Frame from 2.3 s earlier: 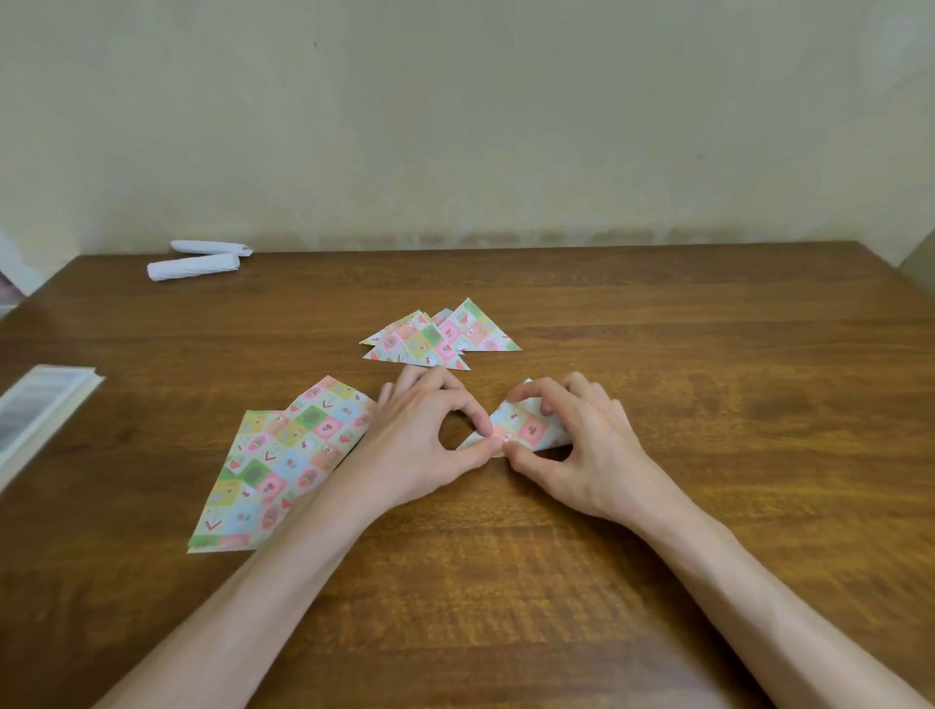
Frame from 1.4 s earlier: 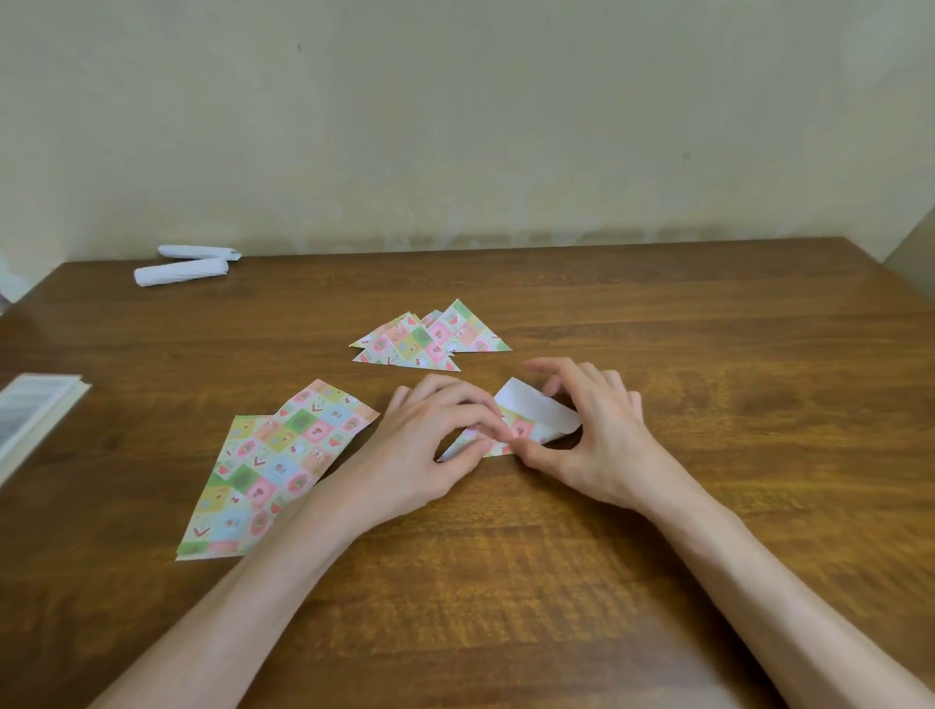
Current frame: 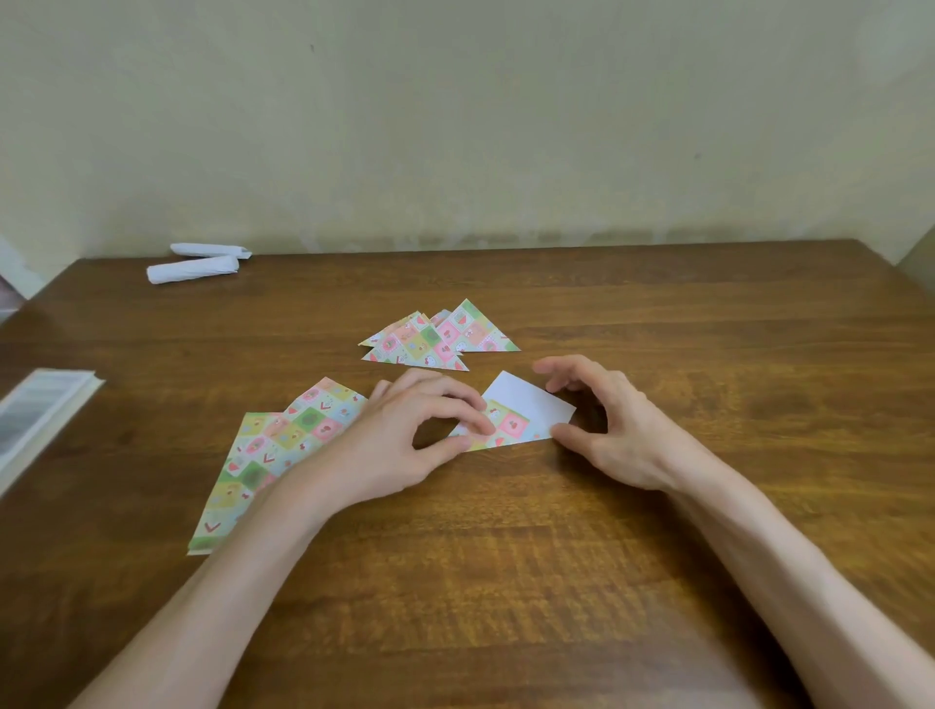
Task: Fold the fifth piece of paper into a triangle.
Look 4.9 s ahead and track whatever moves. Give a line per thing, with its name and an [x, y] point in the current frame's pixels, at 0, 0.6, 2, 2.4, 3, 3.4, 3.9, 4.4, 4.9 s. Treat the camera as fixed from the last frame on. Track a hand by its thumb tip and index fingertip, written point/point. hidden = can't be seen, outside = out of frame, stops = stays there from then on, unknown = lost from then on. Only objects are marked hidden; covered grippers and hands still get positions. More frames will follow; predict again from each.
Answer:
left hand: [475, 440]/[496, 433] [489, 454]/[506, 425] [445, 458]/[495, 413] [474, 452]/[500, 415] [484, 455]/[499, 413] [501, 460]/[504, 408] [498, 448]/[513, 416] [506, 447]/[524, 424] [504, 449]/[523, 426]
right hand: [556, 429]/[533, 371] [505, 437]/[510, 431] [467, 462]/[494, 429] [470, 457]/[493, 426] [492, 445]/[496, 417] [500, 435]/[502, 406] [508, 433]/[518, 387] [522, 426]/[521, 383] [535, 417]/[529, 380]

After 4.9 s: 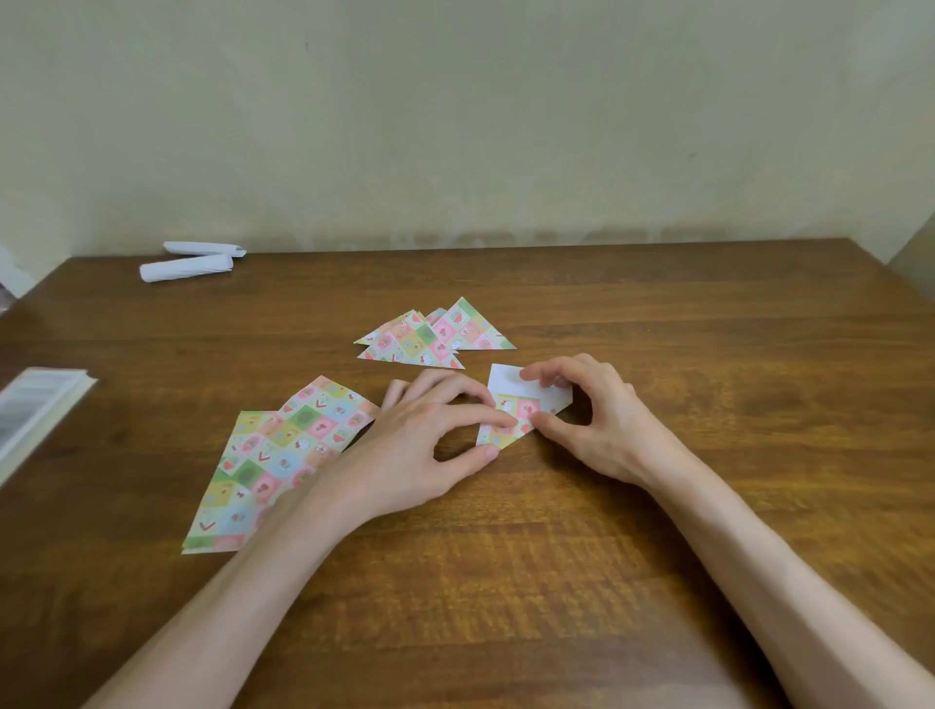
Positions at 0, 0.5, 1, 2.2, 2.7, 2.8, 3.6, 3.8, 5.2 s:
pastel patterned origami paper with white back: [516, 405] [516, 403] [518, 403] [507, 421] [507, 423] [506, 423] [497, 416] stops
left hand: [500, 447]/[518, 424] [499, 447]/[517, 425] [495, 445]/[518, 425] [490, 423]/[480, 405] [491, 426]/[488, 402] [490, 424]/[486, 403] [488, 442]/[490, 437] [498, 445]/[491, 442] [494, 450]/[490, 442]
right hand: [530, 415]/[524, 378] [570, 408]/[535, 370] [590, 411]/[546, 355] [531, 474]/[516, 424] [536, 486]/[521, 447] [534, 483]/[521, 454] [504, 431]/[506, 431] [503, 427]/[505, 424] [509, 435]/[513, 428]

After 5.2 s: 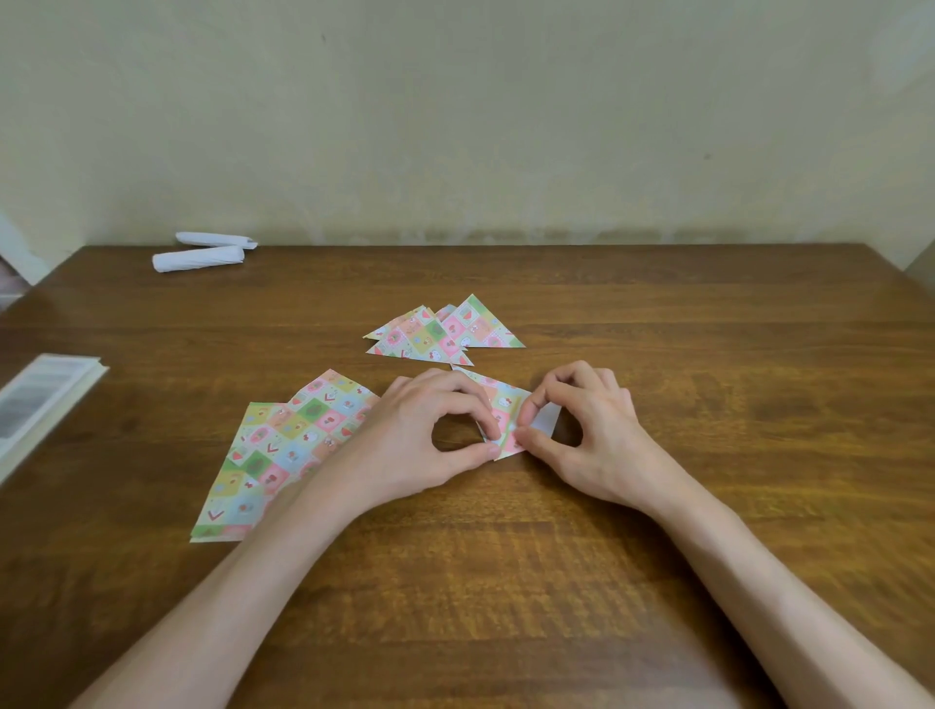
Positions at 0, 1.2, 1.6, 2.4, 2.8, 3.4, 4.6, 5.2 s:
left hand: [502, 448]/[498, 440] [499, 453]/[499, 431] [512, 445]/[501, 434] [516, 449]/[505, 432] [514, 445]/[508, 429] [513, 445]/[506, 414] [516, 444]/[511, 428] [512, 445]/[510, 408]
right hand: [517, 433]/[521, 426] [515, 434]/[517, 433] [514, 433]/[516, 432] [507, 445]/[516, 419] [509, 444]/[515, 411] [512, 447]/[515, 401] [558, 441]/[531, 393] [513, 443]/[519, 393]

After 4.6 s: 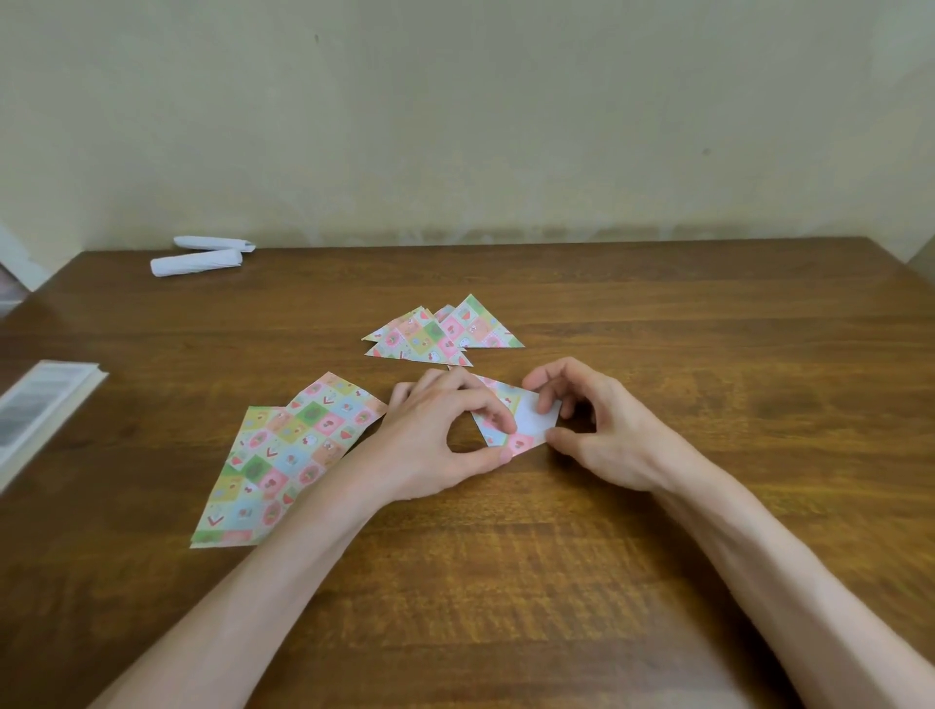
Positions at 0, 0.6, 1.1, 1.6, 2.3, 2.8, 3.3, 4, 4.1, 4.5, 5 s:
pastel patterned origami paper with white back: [516, 414] [511, 414] [512, 415] [520, 428] [513, 440] [513, 436] [510, 423] [506, 415] [505, 411] [506, 406] [506, 403]
left hand: [516, 445]/[511, 429] [512, 446]/[509, 409] [516, 447]/[508, 406] [484, 456]/[516, 395] [516, 443]/[515, 383] [480, 401]/[506, 355] [470, 417]/[499, 422] [488, 460]/[491, 451] [490, 449]/[490, 445] [492, 437]/[482, 442] [487, 418]/[470, 436]
right hand: [558, 441]/[530, 394] [512, 444]/[518, 393] [525, 440]/[520, 396] [568, 420]/[533, 381] [535, 459]/[514, 392] [531, 465]/[515, 389] [534, 467]/[515, 454] [530, 460]/[533, 459] [533, 439]/[540, 450] [533, 413]/[544, 435] [523, 403]/[534, 408]

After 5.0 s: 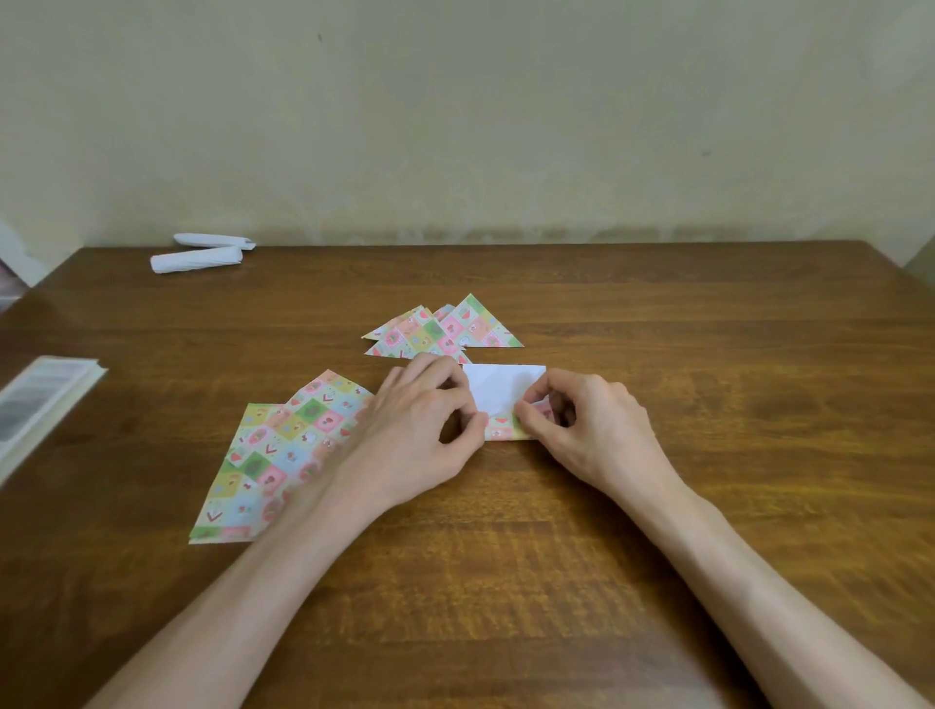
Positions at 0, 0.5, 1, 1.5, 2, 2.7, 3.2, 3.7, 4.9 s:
left hand: [486, 416]/[469, 435] [492, 417]/[466, 440] [497, 416]/[467, 431] [498, 418]/[465, 431] [490, 422]/[471, 415] [488, 427]/[495, 420] stops
right hand: [522, 401]/[533, 407] [523, 400]/[536, 408] [523, 400]/[539, 407] [522, 403]/[536, 407] [521, 402]/[535, 406] [522, 404]/[536, 408] [487, 428]/[507, 387] [488, 434]/[504, 379] [492, 432]/[508, 364]

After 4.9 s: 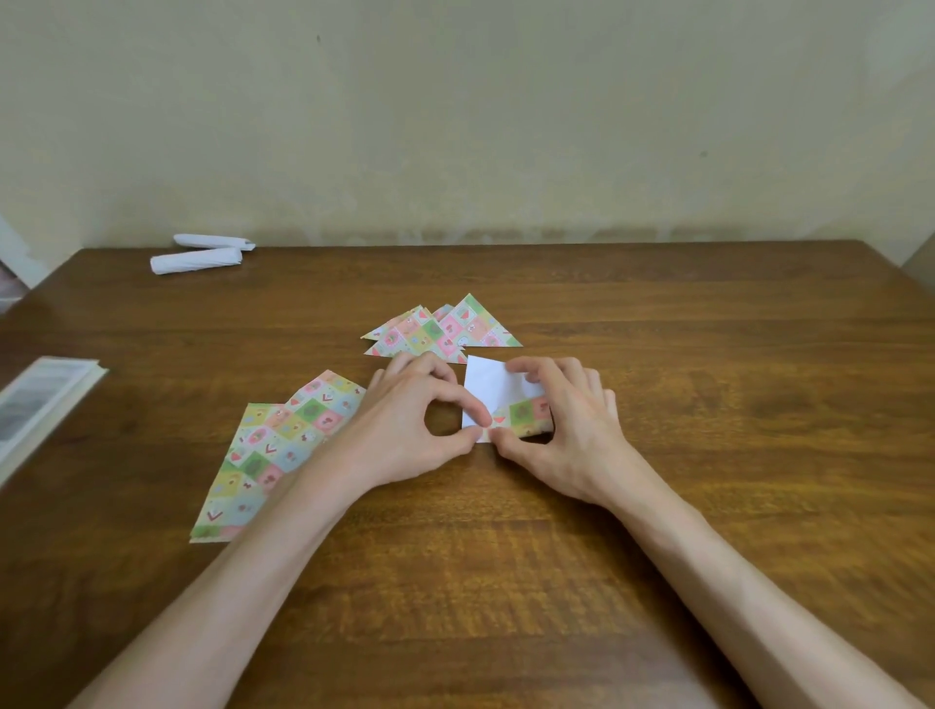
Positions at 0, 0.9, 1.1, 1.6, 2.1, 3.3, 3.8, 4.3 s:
pastel patterned origami paper with white back: [504, 399] [504, 400] [504, 399] [504, 400] [504, 400] [504, 400] [514, 430] [522, 414]
left hand: [488, 427]/[490, 423] [494, 427]/[491, 422] [495, 426]/[491, 420] [484, 430]/[485, 418] [492, 428]/[489, 419] [487, 426]/[486, 417] [479, 425]/[498, 439] [510, 440]/[507, 425]
right hand: [491, 431]/[506, 364] [528, 430]/[518, 353] [537, 420]/[526, 351] [552, 431]/[533, 348] [486, 432]/[515, 349] [549, 425]/[527, 347] [522, 396]/[520, 364] [548, 397]/[551, 354]

